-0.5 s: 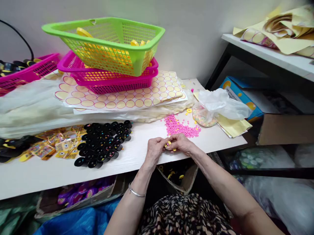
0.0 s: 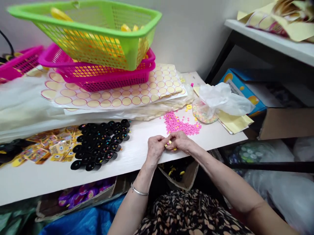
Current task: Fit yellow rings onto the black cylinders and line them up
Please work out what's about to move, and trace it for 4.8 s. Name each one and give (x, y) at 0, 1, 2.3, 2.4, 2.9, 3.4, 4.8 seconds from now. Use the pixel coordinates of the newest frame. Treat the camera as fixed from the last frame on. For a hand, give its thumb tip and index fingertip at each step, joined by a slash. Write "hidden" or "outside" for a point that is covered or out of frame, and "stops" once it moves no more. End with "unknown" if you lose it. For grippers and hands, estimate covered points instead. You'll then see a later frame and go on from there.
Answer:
black cylinder with yellow ring: (169, 143) (173, 156) (184, 181) (183, 180) hidden hidden hidden
left hand: (171, 137)/(169, 142) (176, 161)/(176, 154) (180, 182)/(189, 180) (167, 177)/(176, 170) (126, 157)/(124, 155) (127, 150)/(125, 154) (127, 154)/(129, 153)
right hand: (166, 148)/(168, 142) (182, 172)/(172, 149) (182, 189)/(173, 175) (180, 186)/(173, 174) (181, 177)/(176, 174) (200, 131)/(198, 132) (174, 140)/(171, 142)

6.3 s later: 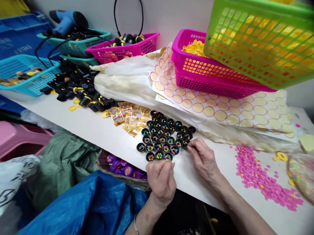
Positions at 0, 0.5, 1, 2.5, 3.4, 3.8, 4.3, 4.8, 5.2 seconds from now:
black cylinder: hidden hidden hidden hidden hidden (186, 161) (236, 186) (251, 193) (252, 192)
left hand: (171, 165)/(173, 163) (147, 148)/(148, 147) (157, 145)/(157, 145) (241, 185)/(236, 183) (182, 163)/(177, 156) (190, 165)/(186, 163) (240, 192)/(237, 178) (253, 199)/(254, 191) (256, 203)/(253, 189)
right hand: (191, 148)/(189, 150) (181, 145)/(177, 147) (162, 144)/(160, 149) (292, 213)/(283, 215) (281, 201)/(273, 199) (282, 206)/(278, 200) (285, 205)/(274, 202) (273, 202)/(266, 203) (275, 200)/(269, 202)

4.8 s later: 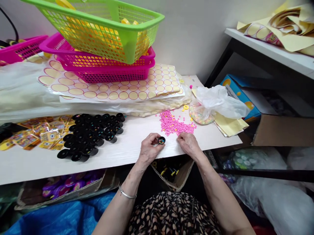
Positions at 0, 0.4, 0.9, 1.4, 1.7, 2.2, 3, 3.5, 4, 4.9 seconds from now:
right hand: (180, 139)/(178, 142) (180, 137)/(179, 140) (174, 140)/(171, 141) (165, 140)/(164, 144) (165, 139)/(164, 143) (166, 139)/(164, 142) (165, 141)/(161, 144) (184, 110)/(184, 109) stops

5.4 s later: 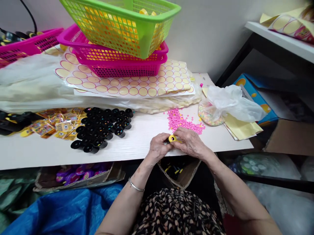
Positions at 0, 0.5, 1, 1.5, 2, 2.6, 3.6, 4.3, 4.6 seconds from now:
left hand: (174, 144)/(174, 139) (172, 136)/(174, 137) (173, 134)/(173, 136) (172, 133)/(172, 136) (173, 134)/(171, 139) (176, 132)/(172, 139) (172, 137)/(172, 141) (172, 136)/(172, 142) (168, 138)/(170, 140)
right hand: (172, 142)/(174, 140) (173, 142)/(173, 140) (172, 134)/(171, 139) (172, 133)/(172, 138) (169, 142)/(172, 139) (170, 142)/(173, 140) (172, 137)/(173, 141) stops

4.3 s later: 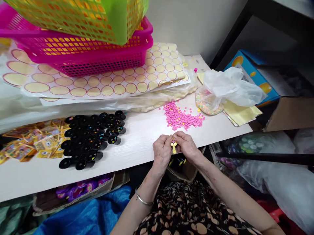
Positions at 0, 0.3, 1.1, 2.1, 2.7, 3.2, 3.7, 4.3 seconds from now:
black cylinder: (174, 145) (172, 144) (191, 167) hidden hidden hidden hidden hidden
yellow ring with tab: (174, 144) (173, 141) (191, 165) (217, 189) (204, 183) hidden hidden hidden
black cylinder: hidden hidden hidden hidden hidden hidden (114, 140) (171, 138)
left hand: (173, 137)/(173, 142) (170, 140)/(171, 140) (190, 168)/(197, 160) (215, 190)/(219, 185) (203, 185)/(206, 183) (127, 150)/(118, 145) (124, 137)/(118, 138) (175, 140)/(170, 135)
right hand: (173, 137)/(173, 142) (174, 136)/(174, 142) (200, 182)/(192, 158) (213, 201)/(208, 179) (200, 195)/(194, 177) (184, 170)/(180, 168) (189, 171)/(184, 169) (208, 119)/(204, 120)

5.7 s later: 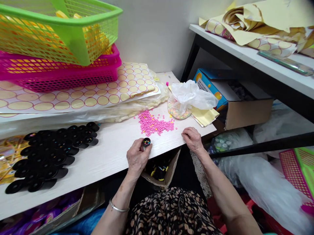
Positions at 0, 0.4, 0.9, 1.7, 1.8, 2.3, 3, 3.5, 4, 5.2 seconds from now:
right hand: (184, 134)/(182, 135) (181, 139)/(179, 140) (179, 141)/(175, 142) (176, 144)/(171, 145) (176, 144)/(172, 145) (164, 140)/(163, 142) (147, 142)/(147, 146) (147, 142)/(148, 147) (149, 140)/(148, 142) (182, 118)/(180, 119)

